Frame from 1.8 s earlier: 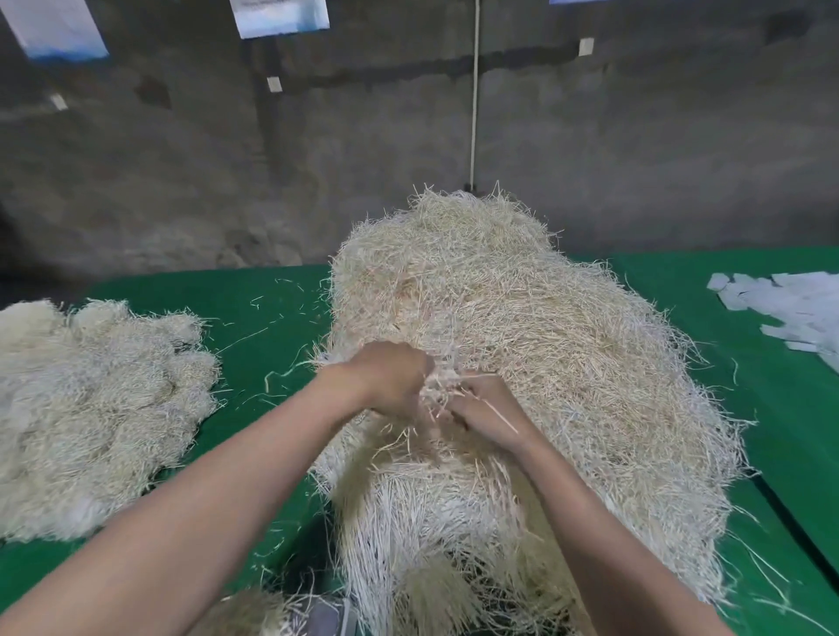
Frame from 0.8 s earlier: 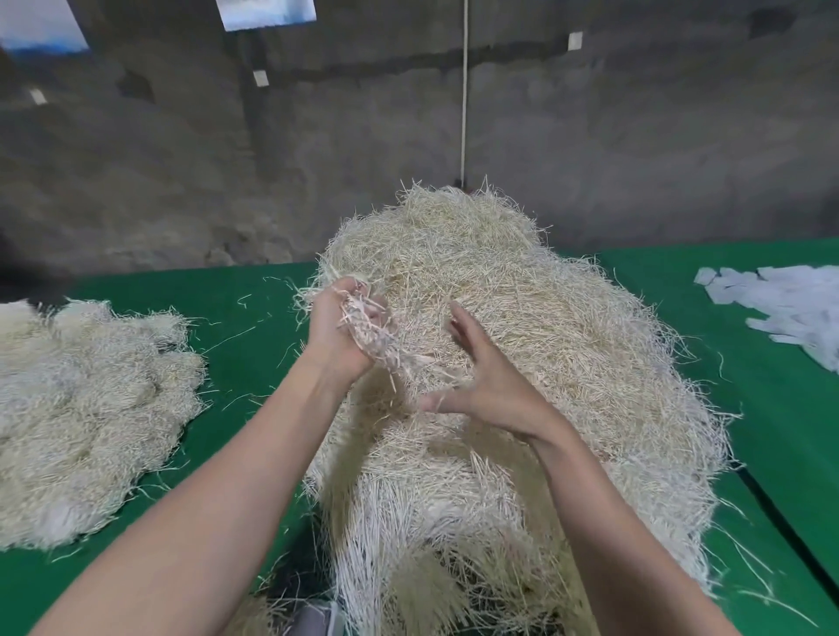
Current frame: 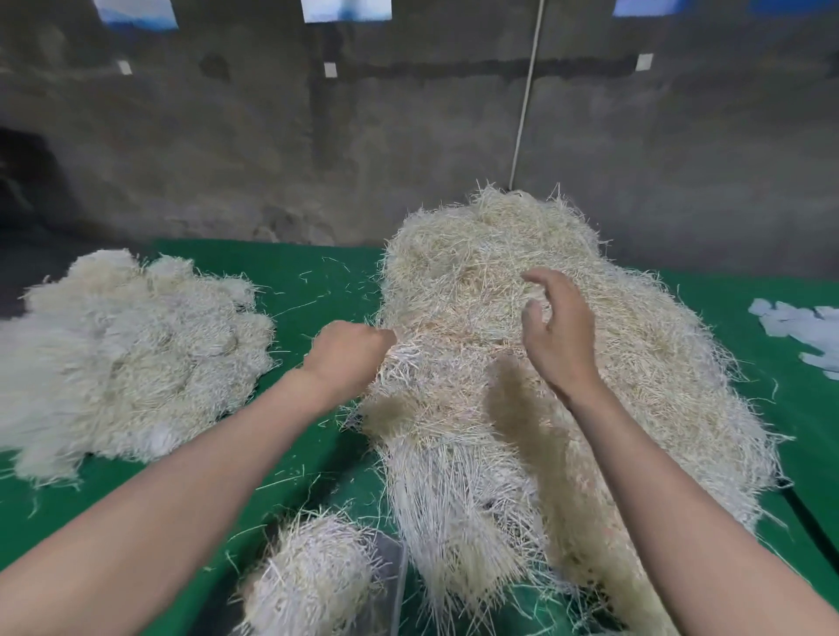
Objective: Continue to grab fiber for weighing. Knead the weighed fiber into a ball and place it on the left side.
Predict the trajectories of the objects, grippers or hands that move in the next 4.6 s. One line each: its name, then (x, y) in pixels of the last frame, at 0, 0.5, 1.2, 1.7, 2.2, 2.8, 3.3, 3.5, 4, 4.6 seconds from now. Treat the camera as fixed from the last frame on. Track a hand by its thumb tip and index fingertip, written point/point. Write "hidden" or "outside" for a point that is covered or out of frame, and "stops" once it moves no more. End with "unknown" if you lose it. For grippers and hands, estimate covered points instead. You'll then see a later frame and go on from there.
small tuft of pale fiber strands: (396, 361) (323, 401) (318, 492) (309, 540) (301, 548) hidden hidden hidden hidden hidden
round clump of pale fiber: (315, 577) (315, 577) (315, 577) (315, 577) (305, 586) (257, 604) (257, 604) (257, 604) (257, 604) (278, 538)
left hand: (350, 348)/(376, 350) (322, 428)/(337, 407) (313, 498)/(300, 470) (282, 532)/(278, 508) (281, 553)/(272, 520) (191, 524)/(218, 469) (194, 516)/(216, 466) (197, 518)/(217, 469) (263, 508)/(284, 471) (275, 461)/(322, 470)
right hand: (528, 301)/(521, 271) (299, 408)/(304, 352) (326, 506)/(336, 477) (340, 555)/(339, 533) (331, 576)/(331, 523) (312, 547)/(308, 485) (329, 536)/(322, 485) (329, 537)/(320, 485) (265, 604)/(296, 477) (305, 531)/(290, 470)

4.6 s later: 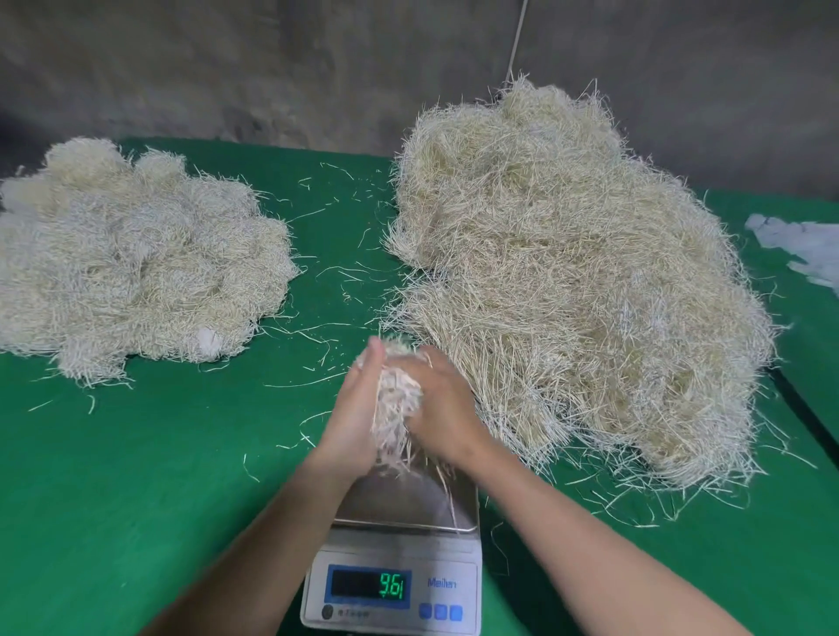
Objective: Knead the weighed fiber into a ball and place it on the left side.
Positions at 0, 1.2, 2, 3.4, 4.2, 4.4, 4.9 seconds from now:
round clump of pale fiber: (396, 404) (449, 258) (450, 253) (446, 265) (493, 264) (464, 265) (477, 282)
left hand: (384, 338)/(409, 353) (452, 213)/(443, 214) (418, 214)/(450, 246) (445, 260)/(456, 266) (480, 226)/(479, 237) (432, 218)/(441, 249) (452, 235)/(470, 257)
right hand: (403, 404)/(384, 352) (437, 228)/(441, 237) (466, 239)/(453, 278) (460, 252)/(449, 280) (518, 233)/(500, 243) (474, 256)/(462, 274) (486, 235)/(473, 265)

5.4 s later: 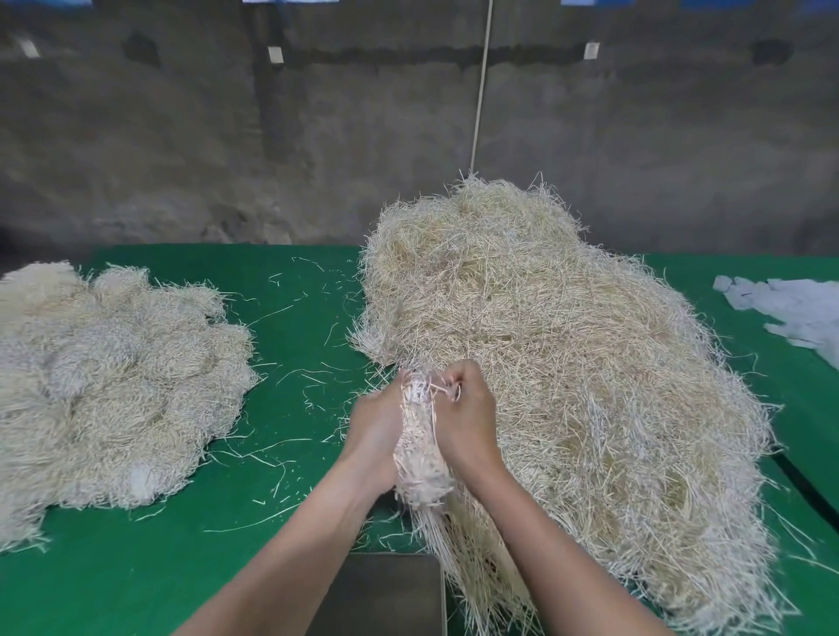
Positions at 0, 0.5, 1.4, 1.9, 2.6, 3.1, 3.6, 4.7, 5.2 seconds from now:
round clump of pale fiber: (421, 433) (419, 411) (467, 431) (443, 421) (434, 439) (413, 437) (398, 419) hidden hidden
left hand: (421, 370)/(424, 383) (389, 363)/(423, 389) (443, 363)/(449, 385) (412, 382)/(439, 409) (431, 375)/(440, 389) (398, 397)/(392, 447) (383, 442)/(376, 406) unknown
right hand: (432, 379)/(433, 376) (438, 372)/(416, 391) (481, 359)/(471, 343) (454, 406)/(446, 411) (430, 403)/(445, 375) (416, 394)/(449, 393) (414, 419)/(442, 383) unknown

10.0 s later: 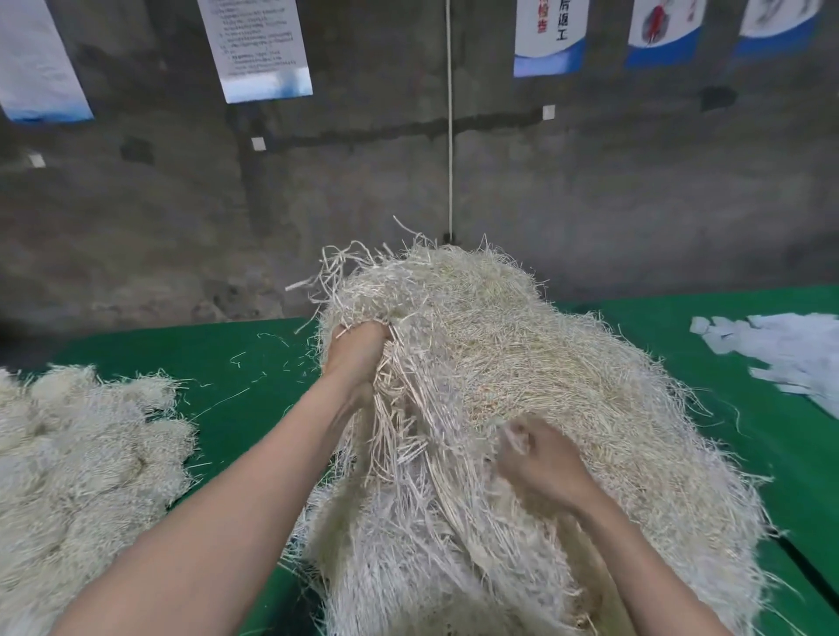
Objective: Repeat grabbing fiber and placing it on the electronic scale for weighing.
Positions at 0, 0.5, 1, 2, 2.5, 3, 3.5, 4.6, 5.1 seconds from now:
loose bunch of pale fiber: (391, 348) (383, 365) (400, 321) (388, 382) (377, 381) (386, 355) (416, 481) (362, 333) (336, 420)
left hand: (385, 342)/(368, 329) (378, 360)/(371, 350) (397, 314)/(410, 315) (334, 379)/(368, 326) (322, 373)/(341, 333) (376, 324)/(390, 317) (400, 465)/(404, 429) (355, 388)/(349, 384) (319, 403)/(327, 382)
right hand: (493, 446)/(494, 431) (464, 527)/(455, 473) (410, 475)/(403, 459) (452, 478)/(473, 422) (466, 546)/(467, 513) (404, 432)/(459, 328) (441, 437)/(433, 438) (350, 452)/(362, 413) (386, 402)/(366, 392)

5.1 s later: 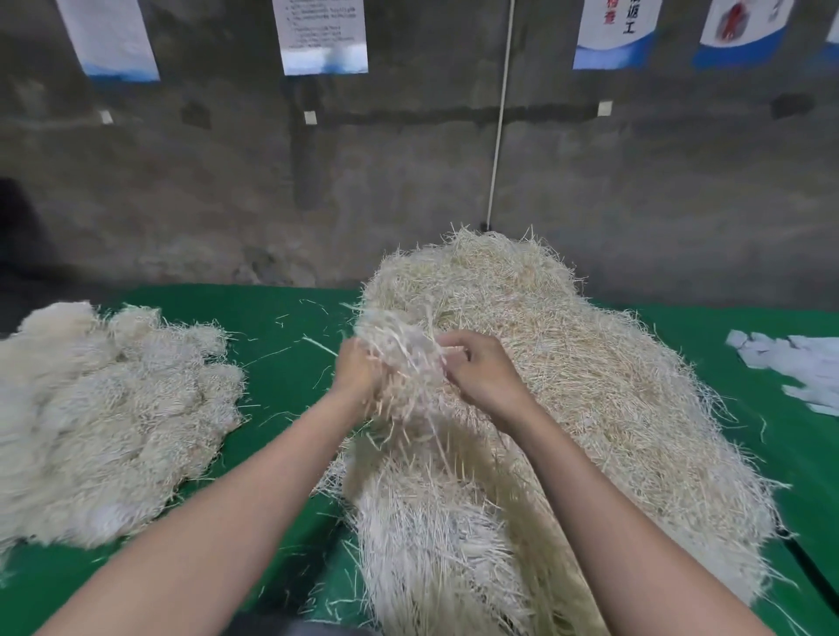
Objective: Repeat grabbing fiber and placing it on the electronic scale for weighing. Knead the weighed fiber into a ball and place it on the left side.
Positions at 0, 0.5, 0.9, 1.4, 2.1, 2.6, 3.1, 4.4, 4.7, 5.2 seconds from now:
loose bunch of pale fiber: (401, 365) (345, 420) (303, 555) (291, 550) outside outside outside stops
left hand: (384, 351)/(393, 334) (354, 408)/(369, 383) (241, 529)/(276, 488) (250, 472)/(262, 468) outside/(237, 631) outside outside/(174, 632) (212, 603)/(223, 582) (373, 527)/(378, 504) (508, 506)/(479, 415)
right hand: (444, 356)/(426, 346) (283, 460)/(328, 342) (302, 542)/(276, 496) (243, 540)/(290, 479) outside outside outside/(314, 602) outside/(357, 577) (513, 530)/(528, 485) (515, 436)/(507, 420)

